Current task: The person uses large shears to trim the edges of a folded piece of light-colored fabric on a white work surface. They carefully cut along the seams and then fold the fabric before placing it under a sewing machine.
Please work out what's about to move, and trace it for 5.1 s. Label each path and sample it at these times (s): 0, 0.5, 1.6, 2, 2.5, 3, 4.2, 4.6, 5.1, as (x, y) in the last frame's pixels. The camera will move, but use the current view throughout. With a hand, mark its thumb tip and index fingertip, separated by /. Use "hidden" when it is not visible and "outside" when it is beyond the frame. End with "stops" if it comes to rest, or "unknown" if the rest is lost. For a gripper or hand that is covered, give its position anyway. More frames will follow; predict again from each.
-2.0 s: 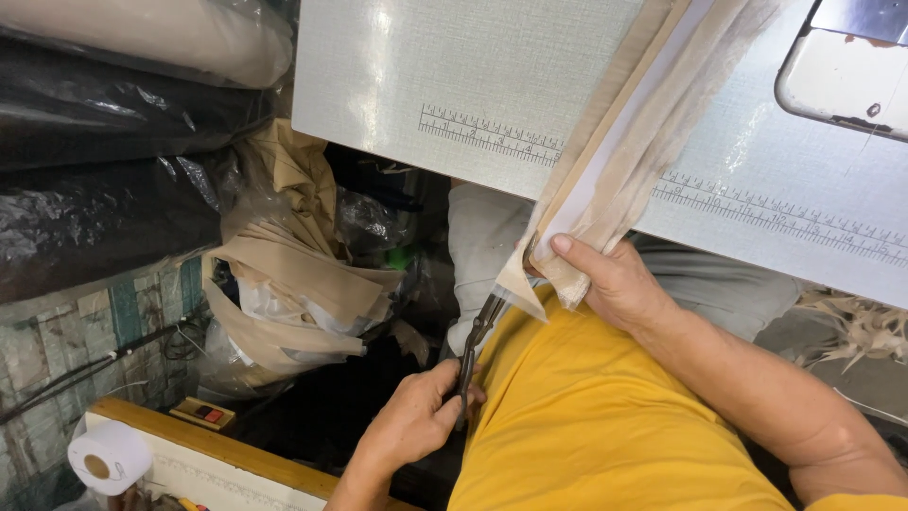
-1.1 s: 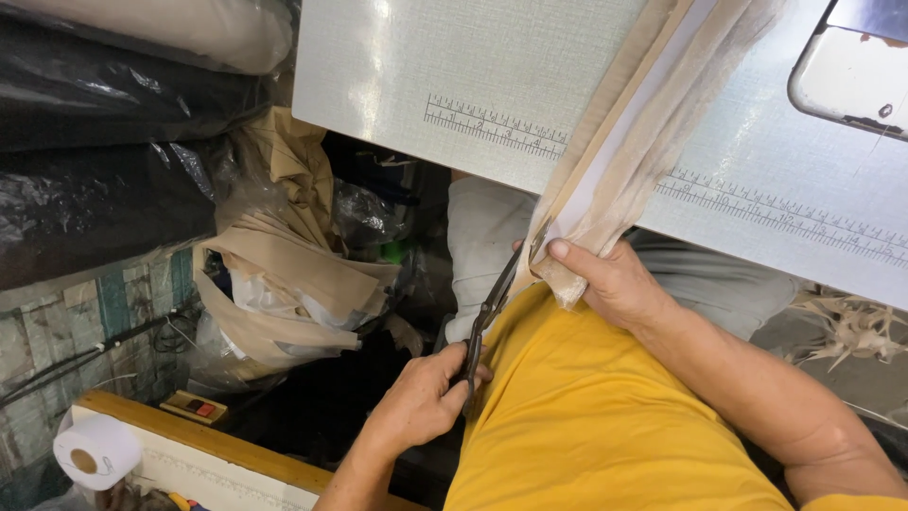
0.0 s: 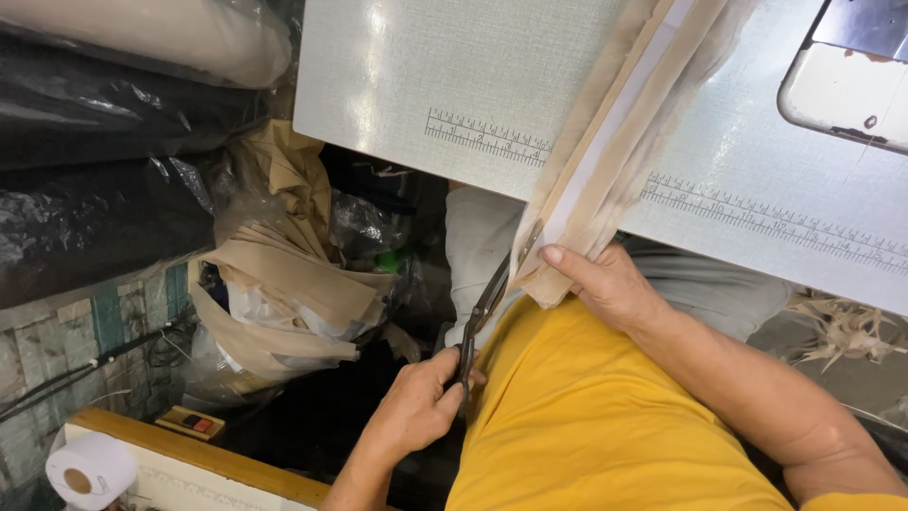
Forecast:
large metal shears: (481, 312) (480, 309) (472, 307) (476, 308) (478, 305) (480, 301) (481, 292) (477, 304) (483, 292)
beige fabric piece with white strip: (624, 135) (620, 136) (609, 134) (613, 135) (614, 136) (604, 138) (603, 129) (614, 128) (613, 122)
left hand: (457, 384)/(472, 374) (454, 385)/(470, 374) (445, 382)/(453, 376) (448, 383)/(469, 367) (449, 379)/(462, 367) (455, 376)/(461, 365) (453, 368)/(471, 351) (446, 379)/(456, 367) (452, 375)/(475, 356)
right hand: (549, 255)/(530, 244) (553, 246)/(535, 219) (554, 245)/(530, 228) (555, 242)/(537, 218) (554, 244)/(535, 220) (552, 247)/(533, 223) (545, 249)/(524, 244) (611, 211)/(558, 215) (583, 198)/(559, 184)

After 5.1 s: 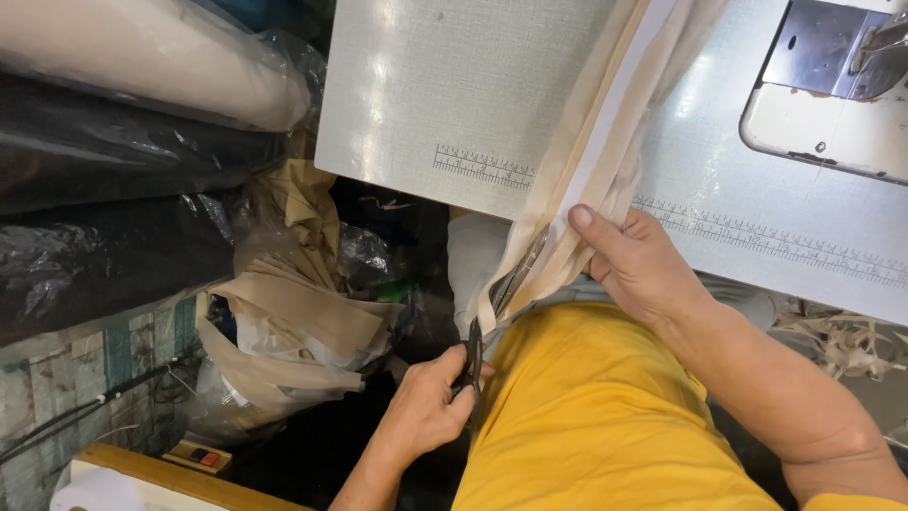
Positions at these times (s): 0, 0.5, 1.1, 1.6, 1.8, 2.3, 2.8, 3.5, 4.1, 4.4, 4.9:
large metal shears: (490, 308) (495, 305) (505, 299) (511, 293) (515, 290) (526, 283) (547, 266) (568, 259) (572, 258) stops
beige fabric piece with white strip: (600, 149) (605, 144) (609, 141) (619, 135) (625, 133) (647, 120) (677, 104) (695, 100) (724, 94) (713, 95) (724, 91)
left hand: (463, 388)/(484, 370) (466, 389)/(487, 376) (479, 384)/(499, 370) (483, 378)/(502, 359) (488, 374)/(510, 354) (500, 367)/(522, 348) (520, 352)/(543, 330) (547, 346)/(568, 321) (552, 344)/(571, 329) (557, 340)/(572, 319) (557, 340)/(576, 322)
right hand: (578, 216)/(555, 205) (581, 219)/(559, 199) (573, 232)/(554, 221) (594, 207)/(578, 189) (597, 205)/(581, 191) (628, 191)/(600, 188) (645, 183)/(618, 187) (658, 190)/(633, 191) (681, 156)/(664, 144) (673, 164)/(655, 150) (683, 148)/(665, 124)

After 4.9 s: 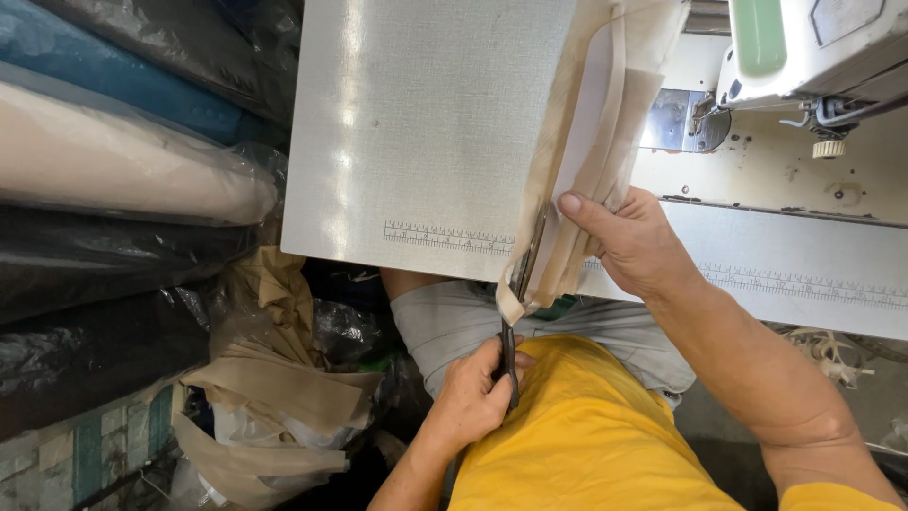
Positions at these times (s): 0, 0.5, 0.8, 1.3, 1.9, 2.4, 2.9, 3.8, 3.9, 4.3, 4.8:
beige fabric piece with white strip: (589, 156) (582, 160) (581, 168) (575, 184) (571, 201) (566, 213) (562, 230) (556, 249) (557, 250) (560, 255) (559, 262)
left hand: (506, 376)/(523, 357) (509, 368)/(525, 350) (509, 368)/(523, 346) (511, 367)/(526, 354) (516, 363)/(527, 350) (515, 367)/(527, 330) (515, 372)/(529, 348) (513, 369)/(527, 341) (516, 369)/(528, 347) (502, 385)/(517, 362) (509, 371)/(523, 344)
right hand: (568, 200)/(555, 183) (562, 214)/(547, 201) (564, 198)/(556, 186) (561, 208)/(553, 205) (558, 211)/(548, 200) (556, 210)/(553, 216) (559, 204)/(551, 203) (545, 233)/(539, 238) (544, 232)/(540, 237) (548, 237)/(540, 237) (543, 251)/(535, 253)

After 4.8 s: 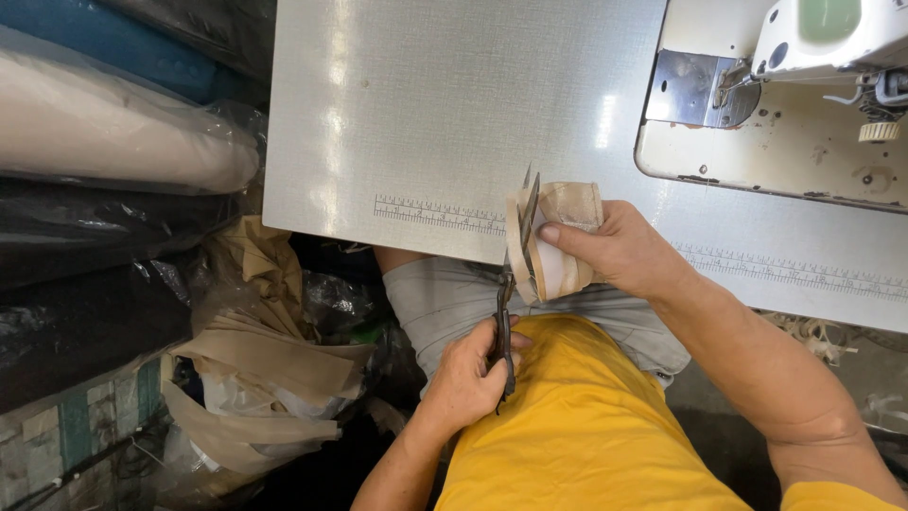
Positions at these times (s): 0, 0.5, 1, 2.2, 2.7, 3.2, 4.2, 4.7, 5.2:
large metal shears: (511, 273) (512, 273) (509, 277) (472, 272) (407, 128) (427, 89) stops
beige fabric piece with white strip: (562, 244) (567, 246) (576, 253) (593, 259) (603, 223) (624, 212) (660, 222) (643, 198) (603, 208)
left hand: (504, 356)/(519, 327) (501, 359)/(517, 346) (487, 370)/(510, 352) (461, 360)/(478, 352) (372, 218)/(360, 215) (481, 201)/(465, 169) (631, 267)/(658, 219) (596, 226)/(621, 159) (558, 224)/(580, 172)
right hand: (545, 232)/(536, 232) (551, 236)/(537, 238) (562, 244)/(546, 251) (571, 234)/(554, 242) (600, 184)/(583, 201) (646, 159)/(627, 168) (646, 181)/(639, 180) (676, 150)/(654, 147) (626, 170)/(596, 167)

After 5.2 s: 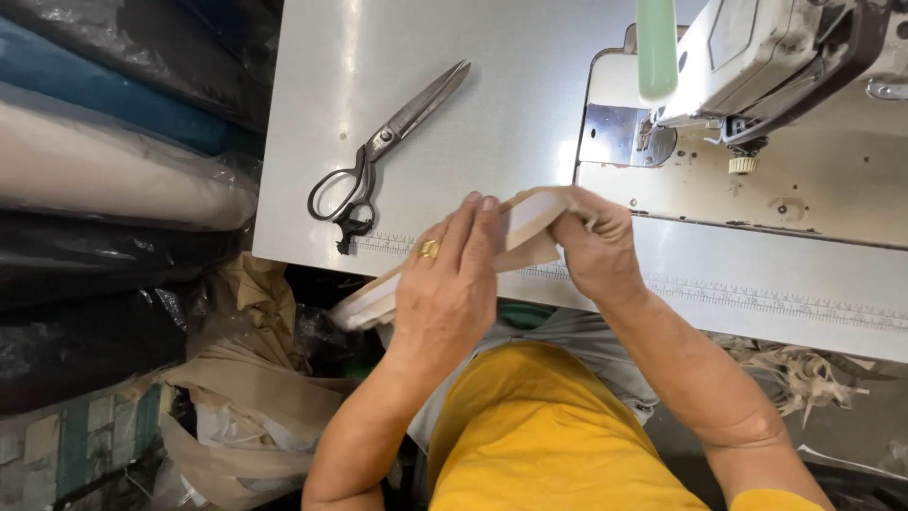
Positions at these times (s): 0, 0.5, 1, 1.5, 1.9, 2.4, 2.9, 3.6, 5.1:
beige fabric piece with white strip: (522, 231) (541, 262) (534, 273) (504, 279) (525, 246) (532, 293) (517, 286) (476, 232) (619, 278)
left hand: (482, 244)/(493, 200) (516, 254)/(527, 246) (511, 253)/(522, 259) (494, 232)/(500, 235) (517, 227)/(516, 226) (522, 221)/(500, 162) (512, 182)/(512, 190) (256, 164)/(267, 169) (615, 313)/(598, 263)
right hand: (544, 200)/(520, 198) (540, 219)/(519, 198) (558, 236)/(546, 254) (575, 194)/(559, 177) (544, 235)/(531, 207) (530, 230)/(515, 222) (509, 260)/(501, 253) (648, 283)/(654, 305) (590, 263)/(584, 233)

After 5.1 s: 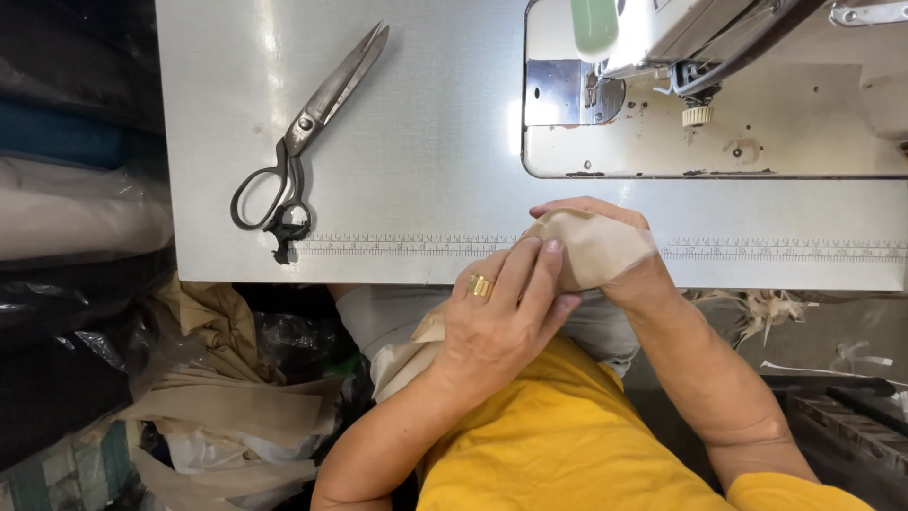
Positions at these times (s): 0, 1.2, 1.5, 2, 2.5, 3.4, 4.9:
beige fabric piece with white strip: (582, 255) (533, 246) (536, 254) (530, 228) (500, 262) (534, 257) (527, 153)
left hand: (582, 294)/(558, 244) (506, 219)/(504, 215) (519, 214)/(509, 213) (498, 203)/(485, 167) (467, 270)/(485, 269) (448, 310)/(458, 295) (554, 240)/(552, 189)
right hand: (550, 242)/(540, 208) (550, 219)/(545, 210) (541, 217)/(534, 213) (563, 217)/(552, 215) (557, 211)/(547, 207) (598, 202)/(586, 200) (650, 288)/(628, 277)

